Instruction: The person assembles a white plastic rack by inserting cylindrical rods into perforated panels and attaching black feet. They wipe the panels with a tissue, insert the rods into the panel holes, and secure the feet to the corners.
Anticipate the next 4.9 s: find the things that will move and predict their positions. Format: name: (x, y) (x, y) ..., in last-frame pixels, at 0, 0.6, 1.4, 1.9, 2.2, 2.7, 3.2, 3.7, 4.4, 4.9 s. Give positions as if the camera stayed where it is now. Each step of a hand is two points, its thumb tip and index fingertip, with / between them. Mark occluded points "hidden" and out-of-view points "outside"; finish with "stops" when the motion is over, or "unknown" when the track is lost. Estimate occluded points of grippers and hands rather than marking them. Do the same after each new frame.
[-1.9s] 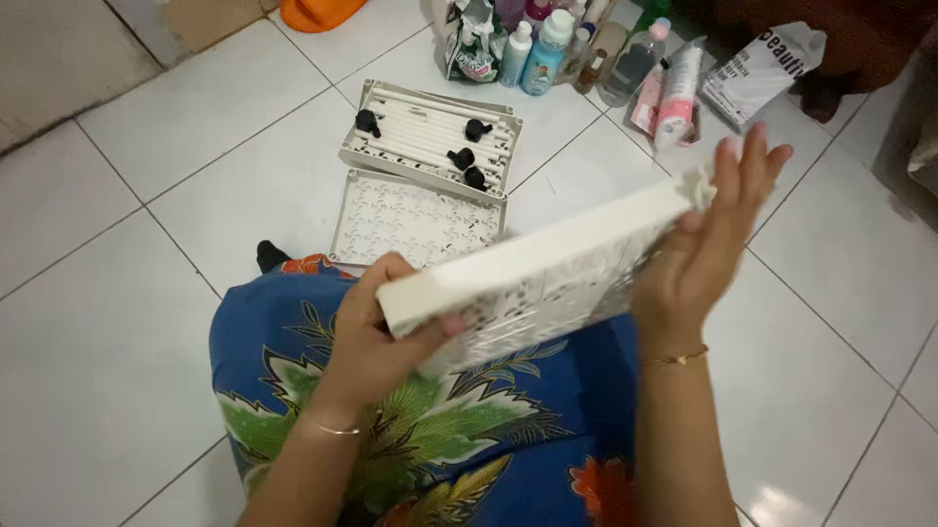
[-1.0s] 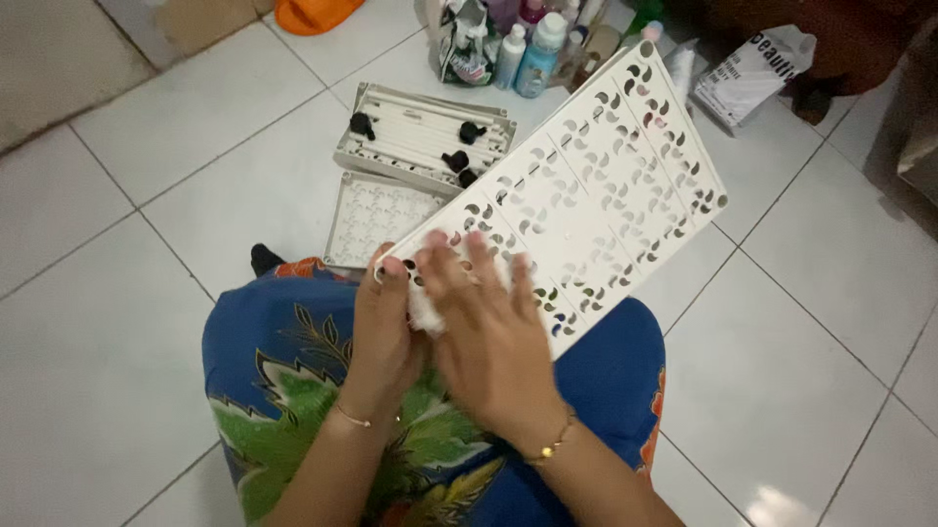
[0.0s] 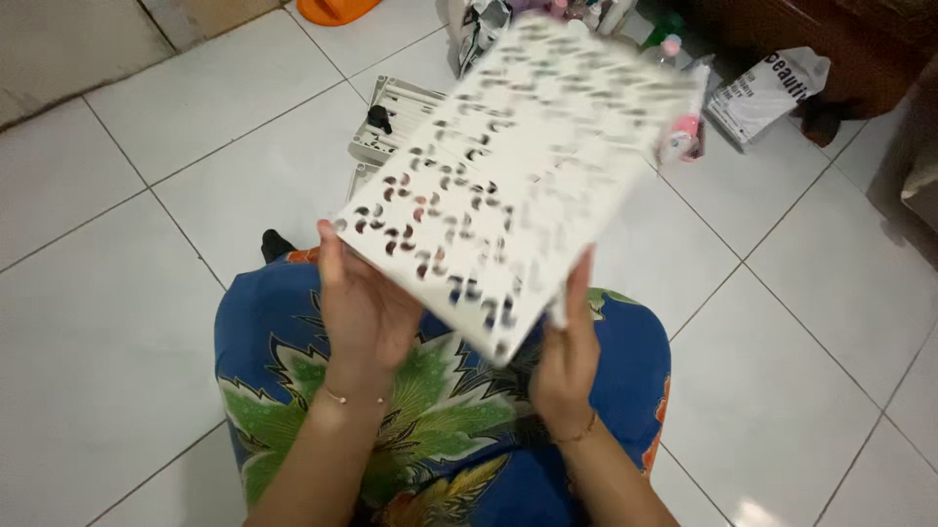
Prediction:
white perforated tray: (506, 183) (634, 219) (530, 251) (554, 265) (559, 233) (603, 244) (560, 240) (580, 248) stops
white tissue: (558, 307) (737, 272) (609, 280) (691, 244) (660, 231) (627, 217) (606, 209) (560, 222) (563, 170) (547, 168)
black caster wheel: (485, 175) (485, 175) (485, 175) (485, 175) (485, 175) (485, 175) (485, 175) (485, 175) (493, 166) (498, 159)
left hand: (327, 224)/(394, 189) (435, 338)/(449, 314) (551, 287)/(547, 270) (536, 310)/(569, 303) (613, 292)/(641, 285) (556, 270)/(566, 240) (540, 258)/(536, 229) (496, 224)/(489, 220) (477, 186)/(484, 173) (495, 180)/(503, 173)
right hand: (558, 312)/(575, 258) (727, 264)/(688, 222) (602, 259)/(586, 178) (707, 229)/(689, 202) (688, 262)/(657, 261) (689, 252)/(679, 243) (618, 215)/(617, 195) (565, 219)/(560, 211) (578, 171)/(573, 162) (552, 174)/(554, 153)

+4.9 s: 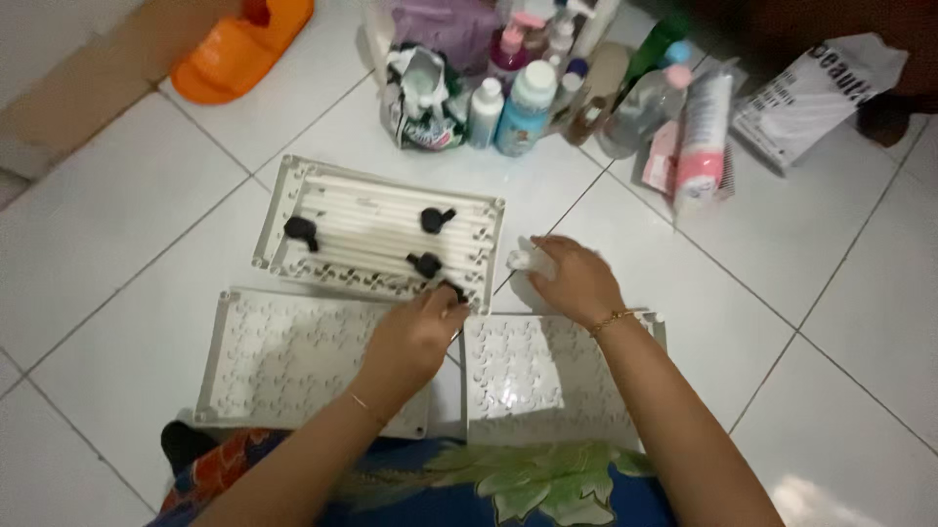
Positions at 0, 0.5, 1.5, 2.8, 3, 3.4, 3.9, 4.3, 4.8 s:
white perforated tray: (315, 363) (336, 350) outside outside outside outside outside outside outside
black caster wheel: (453, 291) (455, 285) (403, 476) outside outside outside outside outside outside
left hand: (451, 323)/(462, 309) (453, 369)/(430, 378) outside outside outside outside outside outside outside
right hand: (534, 278)/(534, 245) (449, 302)/(455, 273) (415, 522)/(409, 431) outside outside outside outside outside (451, 499)/(549, 381)

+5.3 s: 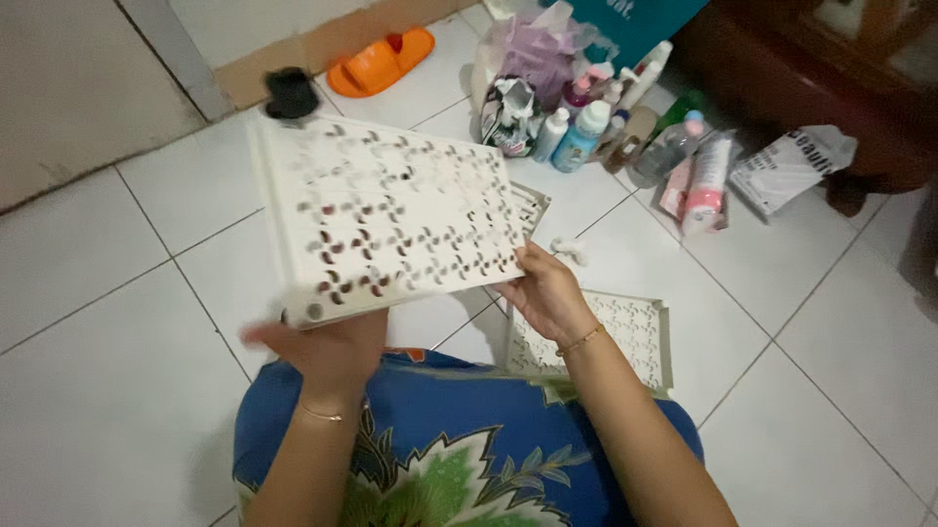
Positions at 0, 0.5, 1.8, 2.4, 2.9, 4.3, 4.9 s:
white perforated tray: (396, 212) (372, 221) (427, 222) (419, 222) (451, 238) (310, 179) (322, 189)
black caster wheel: (290, 94) (399, 124) (477, 162) (451, 156) (484, 175) (328, 55) (341, 76)
black caster wheel: (482, 226) (482, 226) (467, 248) (470, 255) (475, 260) (216, 74) (223, 96)
left hand: (247, 331)/(320, 225) (399, 282)/(389, 271) (434, 276)/(401, 227) (435, 282)/(395, 208) (450, 301)/(425, 221) (352, 252)/(310, 233) (352, 247)/(319, 220)
right hand: (522, 250)/(500, 237) (490, 235)/(497, 208) (443, 261)/(457, 224) (449, 265)/(463, 231) (449, 267)/(467, 235) (465, 266)/(459, 238) (488, 270)/(471, 258)

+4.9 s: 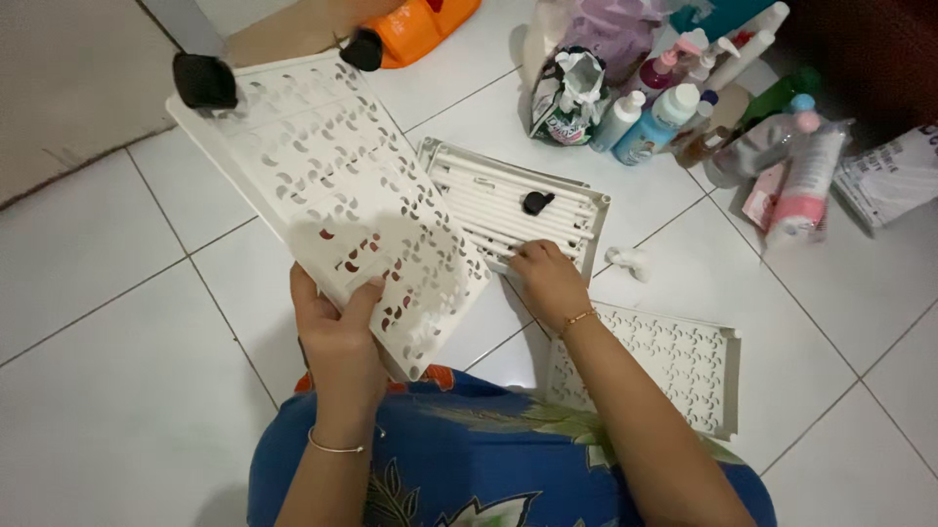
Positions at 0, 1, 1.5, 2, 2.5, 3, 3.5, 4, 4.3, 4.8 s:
white perforated tray: (337, 205) (416, 226) (376, 231) (360, 225) (329, 202) (373, 208) (299, 164) (279, 194) (301, 206) (348, 213)
black caster wheel: (362, 50) (446, 71) (370, 92) (354, 113) hidden hidden hidden (285, 35) (300, 50) (350, 16)
black caster wheel: (204, 81) (305, 70) (255, 94) (277, 107) (259, 109) (242, 110) (211, 77) (178, 42) (189, 62) (168, 58)
black caster wheel: (536, 202) (539, 213) (484, 348) (475, 345) (475, 338) (458, 372) (447, 329) (388, 336) (393, 342) (396, 396)
black caster wheel: (412, 194) (412, 194) (412, 194) (412, 194) (412, 194) (412, 194) (412, 194) (420, 196) (419, 190) (536, 218)
left hand: (375, 282)/(334, 241) (401, 283)/(383, 233) (391, 267)/(361, 220) (402, 274)/(352, 228) (393, 281)/(326, 251) (398, 294)/(355, 253) (385, 276)/(317, 242) (320, 268)/(279, 237) (324, 270)/(293, 244) (326, 291)/(306, 234)
right hand: (533, 278)/(513, 263) (531, 220)/(539, 201) (485, 369)/(477, 324) (472, 364)/(462, 327) (466, 349)/(469, 317) (448, 382)/(453, 348) (432, 338)/(443, 317) (436, 216)/(421, 176) (432, 209)/(432, 181) (567, 210)/(528, 204)

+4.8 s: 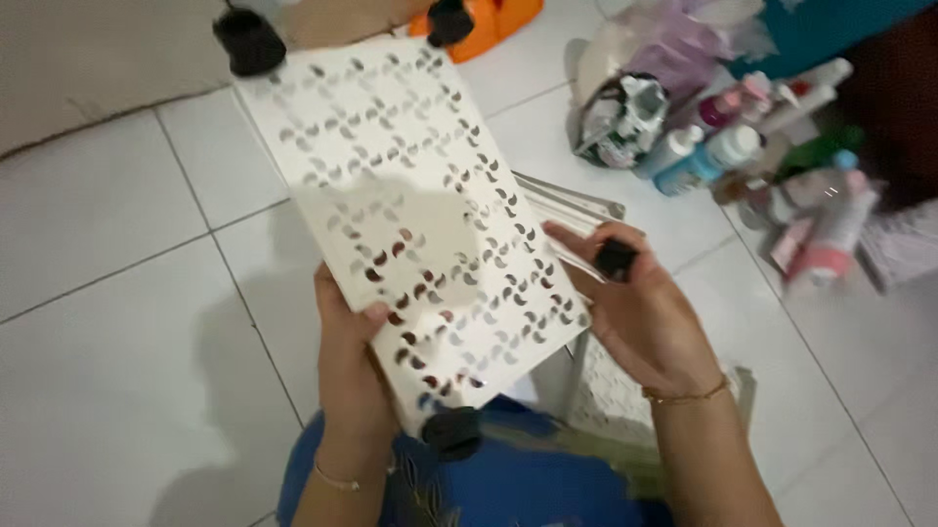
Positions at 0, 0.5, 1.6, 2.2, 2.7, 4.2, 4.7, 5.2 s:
white perforated tray: (410, 227) (450, 235) (399, 237) (394, 223) (400, 214) (589, 345) (546, 366) (520, 329)
black caster wheel: (451, 432) (375, 378) (328, 337) (378, 359) (383, 311) (488, 446) hidden hidden
black caster wheel: (614, 259) (600, 335) (529, 422) (532, 368) (529, 361) (730, 374) hidden hidden
left hand: (383, 311)/(358, 243) (527, 385)/(526, 343) (499, 362)/(492, 332) (505, 360)/(511, 352) (493, 339)/(492, 325) (479, 358)/(552, 388) (464, 320)/(536, 326) (433, 274)/(485, 271)
right hand: (641, 252)/(593, 237) (644, 335)/(578, 290) (521, 405)/(536, 377) (516, 369)/(543, 337) (586, 330)/(568, 323) (670, 332)/(664, 309) (647, 358)/(637, 329) (614, 327)/(620, 287)

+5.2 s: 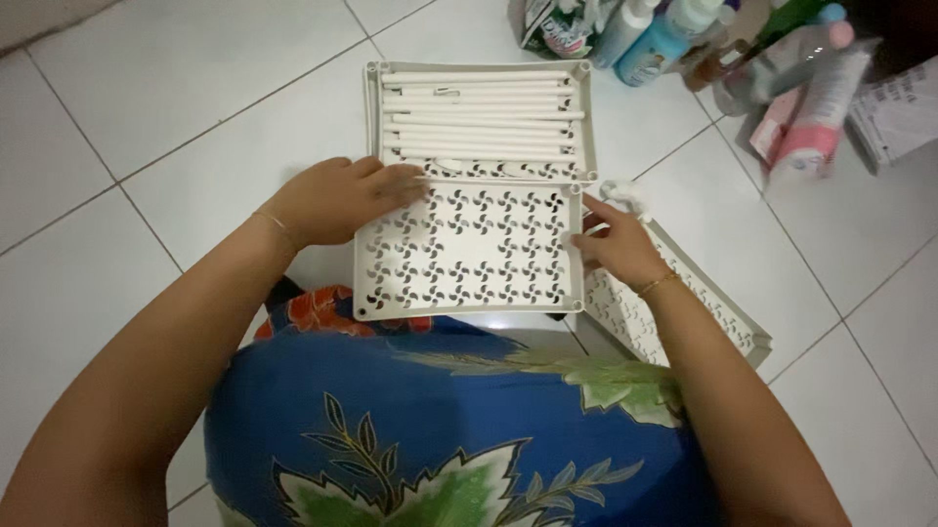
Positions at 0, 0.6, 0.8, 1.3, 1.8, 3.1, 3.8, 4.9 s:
white perforated tray: (469, 249) (485, 241) (484, 244) (484, 217) (493, 221) (511, 221) (511, 232) (496, 215)
white plastic rod: hidden hidden hidden (484, 123) (485, 119) (491, 83) (426, 140) (417, 111)
left hand: (368, 200)/(425, 190) (379, 184)/(415, 170) (384, 179)/(406, 164) (401, 141)/(425, 108) (411, 183)/(391, 164) (416, 168)/(428, 184) (413, 176)/(416, 175) (404, 153)/(402, 168)
right hand: (572, 237)/(578, 195) (592, 239)/(598, 203) (589, 236)/(595, 198) (553, 135)/(538, 105) (517, 136)/(521, 117) (426, 88)/(451, 126) (382, 139)/(395, 166) (489, 115)/(489, 88)

